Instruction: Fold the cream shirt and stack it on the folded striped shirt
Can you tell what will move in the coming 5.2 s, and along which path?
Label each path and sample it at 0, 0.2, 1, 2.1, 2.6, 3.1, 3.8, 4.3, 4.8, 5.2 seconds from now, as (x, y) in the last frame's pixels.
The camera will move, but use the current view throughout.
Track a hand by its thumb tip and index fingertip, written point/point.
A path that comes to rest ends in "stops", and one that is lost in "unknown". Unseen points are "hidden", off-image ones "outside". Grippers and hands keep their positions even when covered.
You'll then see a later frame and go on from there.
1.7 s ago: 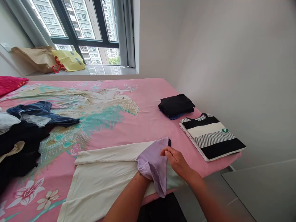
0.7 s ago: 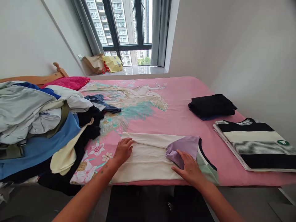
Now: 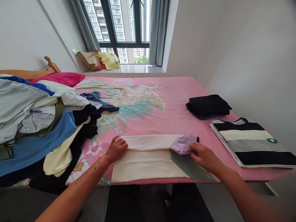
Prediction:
left hand: (124, 146)/(127, 147) (123, 149)/(127, 150) (120, 153)/(123, 153) (123, 152)/(121, 149) (125, 152)/(129, 156) (123, 146)/(123, 146) (129, 137)/(128, 139) (128, 136)/(127, 137) stops
right hand: (191, 152)/(187, 152) (188, 164)/(186, 168) (182, 149)/(179, 147) (195, 143)/(198, 145) (192, 142)/(196, 145) (193, 138)/(193, 139) (191, 133)/(192, 135) (190, 131)/(192, 133) stops

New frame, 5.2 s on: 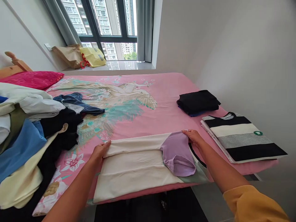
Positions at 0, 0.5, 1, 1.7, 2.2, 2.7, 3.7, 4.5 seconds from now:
left hand: (113, 142)/(111, 145) (110, 147)/(105, 141) (105, 147)/(104, 143) (114, 152)/(120, 147) (119, 155)/(119, 145) (131, 175)/(134, 164) (112, 182)/(116, 172) (111, 176)/(110, 175)
right hand: (181, 131)/(183, 132) (186, 130)/(189, 130) (181, 135)/(180, 135) (178, 138)/(176, 138) (180, 139)/(179, 133) (186, 174)/(183, 152) (186, 150)/(186, 153) (181, 142)/(180, 137)

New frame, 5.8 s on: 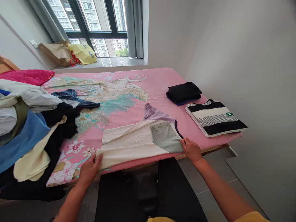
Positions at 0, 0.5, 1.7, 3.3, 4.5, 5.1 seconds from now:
cream shirt with lilac and green sleeves: (141, 142) (142, 144) (140, 142) (143, 140) (142, 135) (142, 138)
left hand: (102, 156)/(102, 159) (104, 158)/(102, 158) (101, 154)/(100, 154) (148, 114)/(146, 110) (159, 134)/(162, 134) (156, 140)/(163, 140)
right hand: (181, 140)/(183, 143) (175, 134)/(179, 137) (176, 144)/(175, 144) (151, 131)/(151, 123) unknown

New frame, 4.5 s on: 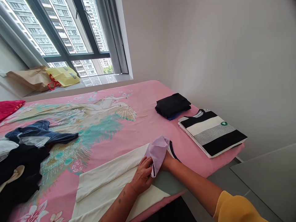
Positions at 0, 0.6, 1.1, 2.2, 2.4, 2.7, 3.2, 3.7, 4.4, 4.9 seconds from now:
cream shirt with lilac and green sleeves: (132, 180) (134, 182) (134, 181) (132, 194) (133, 195) (133, 193) (134, 190) (131, 192) (130, 194) (128, 193)
left hand: (155, 173)/(159, 172) (152, 183)/(161, 181) (148, 184)/(158, 180) (140, 199)/(149, 185) (151, 192)/(154, 181) (151, 194)/(155, 189) (154, 180)/(156, 171) (128, 192)/(132, 179) (77, 201)/(86, 197) (97, 195)/(101, 189)

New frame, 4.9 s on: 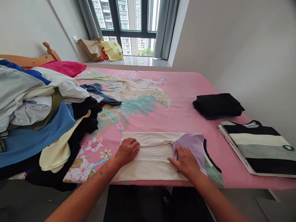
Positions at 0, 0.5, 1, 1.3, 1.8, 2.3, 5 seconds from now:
cream shirt with lilac and green sleeves: (163, 157) (164, 156) (165, 156) (165, 157) (165, 161) (169, 161) (189, 155)
left hand: (137, 147)/(139, 145) (166, 144)/(168, 143) (157, 140)/(159, 138) (125, 138)/(125, 132) (109, 166)/(113, 162) (122, 168)/(120, 170) (190, 145)/(188, 135)
right hand: (171, 157)/(175, 153) (182, 156)/(179, 152) (181, 140)/(177, 136) (176, 139)/(174, 139) (154, 152)/(151, 145) (126, 156)/(125, 147) unknown

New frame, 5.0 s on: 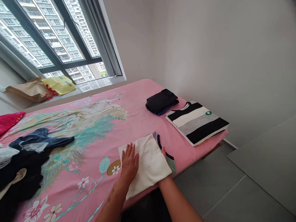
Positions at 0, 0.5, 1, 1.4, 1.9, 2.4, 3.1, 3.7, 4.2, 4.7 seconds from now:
cream shirt with lilac and green sleeves: (146, 164) (146, 163) (146, 162) (146, 163) (146, 163) (146, 163) (146, 167) (104, 137) (111, 162) (117, 193)
left hand: (139, 156)/(137, 146) (144, 163)/(143, 151) (162, 157)/(159, 145) (143, 153)/(141, 144) (144, 183)/(142, 163) (124, 189)/(119, 175) (130, 195)/(129, 195) (79, 150)/(81, 149) (94, 196)/(100, 188) outside

